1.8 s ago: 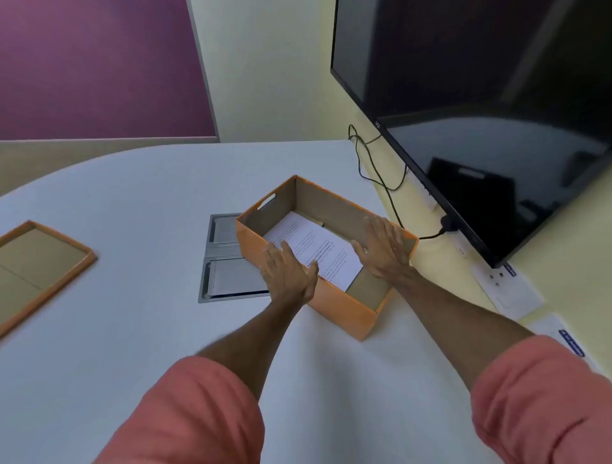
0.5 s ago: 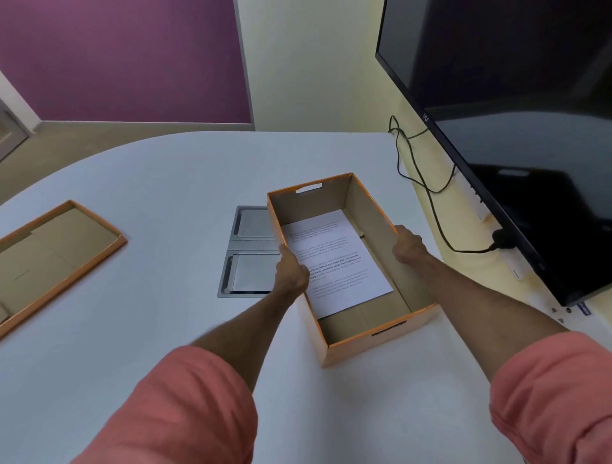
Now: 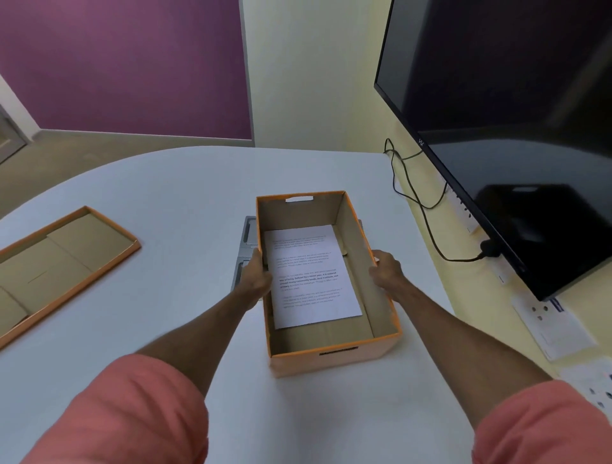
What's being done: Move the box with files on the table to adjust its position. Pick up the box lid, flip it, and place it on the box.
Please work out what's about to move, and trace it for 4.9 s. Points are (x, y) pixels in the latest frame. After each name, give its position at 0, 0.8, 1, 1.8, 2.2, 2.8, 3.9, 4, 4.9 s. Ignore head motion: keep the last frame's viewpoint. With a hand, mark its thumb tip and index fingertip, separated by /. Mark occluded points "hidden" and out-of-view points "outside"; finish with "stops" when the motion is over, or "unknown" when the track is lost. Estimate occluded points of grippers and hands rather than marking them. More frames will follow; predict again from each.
orange cardboard box with papers: (320, 282) (250, 347) (251, 360) (251, 359) (253, 329) stops
orange box lid: (55, 268) (55, 268) (55, 268) (55, 268) (55, 268) (55, 268) (55, 268) (65, 283) (83, 290)
left hand: (275, 266)/(272, 253) (149, 348)/(149, 313) (144, 366)/(148, 330) (150, 364)/(139, 331) (111, 332)/(99, 306) outside (12, 289)/(14, 269) (17, 295)/(21, 275) (13, 274)/outside
right hand: (378, 271)/(368, 262) (296, 362)/(289, 342) (292, 376)/(290, 357) (272, 370)/(292, 352) (210, 323)/(241, 298) (24, 283)/(69, 245) (27, 298)/(60, 270) (35, 304)/(63, 274) (77, 287)/(106, 268)

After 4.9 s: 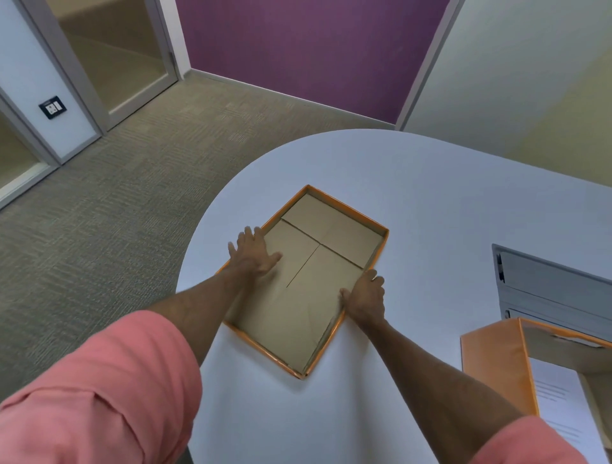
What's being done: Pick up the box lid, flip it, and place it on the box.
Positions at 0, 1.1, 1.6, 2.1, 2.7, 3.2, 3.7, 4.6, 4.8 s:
orange box lid: (304, 277) (449, 276) outside outside outside outside outside outside outside
left hand: (280, 254)/(255, 230) (365, 242)/(371, 231) (540, 321)/(527, 307) outside outside outside outside/(568, 342) (563, 397)/(532, 389) (558, 404)/(530, 393)
right hand: (343, 291)/(369, 275) (559, 292)/(549, 273) outside outside outside outside outside outside outside

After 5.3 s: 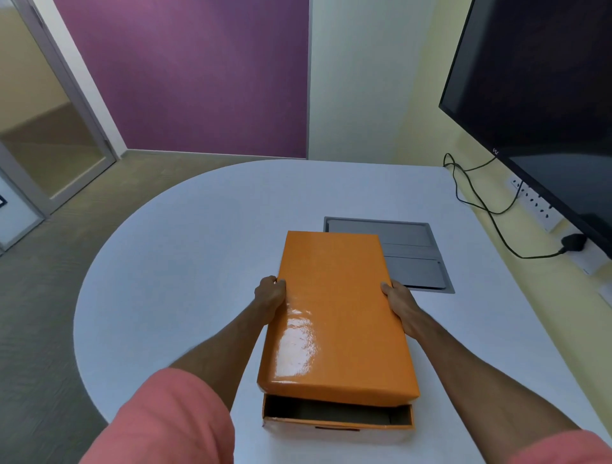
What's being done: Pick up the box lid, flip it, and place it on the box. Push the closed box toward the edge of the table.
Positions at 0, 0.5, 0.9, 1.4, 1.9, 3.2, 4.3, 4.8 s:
orange cardboard box with papers: (338, 419) (338, 419) (338, 419) (338, 419) (338, 419) hidden (340, 429) (419, 433)
orange box lid: (337, 314) (338, 329) (338, 331) (334, 335) (334, 334) (335, 338) (349, 332) (442, 333)
left hand: (279, 280)/(280, 285) (280, 297)/(273, 293) (286, 323)/(272, 321) (289, 342)/(273, 336) (293, 339)/(269, 328) (322, 289)/(301, 263) (327, 299)/(299, 272) (417, 300)/(378, 272)
right hand: (383, 283)/(378, 285) (387, 299)/(385, 297) (379, 331)/(399, 335) (379, 347)/(402, 350) (375, 343)/(406, 338) (342, 286)/(364, 262) (373, 312)/(409, 289) (468, 313)/(499, 290)

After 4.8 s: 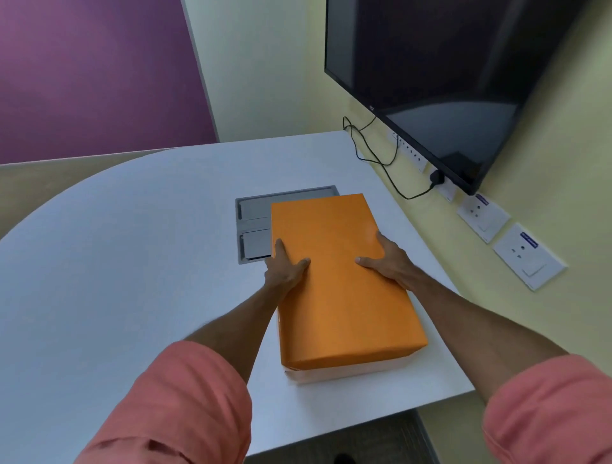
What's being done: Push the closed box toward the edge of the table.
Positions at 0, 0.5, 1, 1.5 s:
orange cardboard box with papers: (349, 369) (427, 376) hidden hidden
orange box lid: (339, 279) (406, 286) (437, 288) (440, 290)
left hand: (311, 256)/(278, 240) (381, 266)/(345, 250) (410, 271)/(374, 254) (414, 272)/(377, 257)
right hand: (355, 257)/(380, 231) (425, 264)/(443, 240) (454, 271)/(467, 243) (458, 273)/(469, 242)

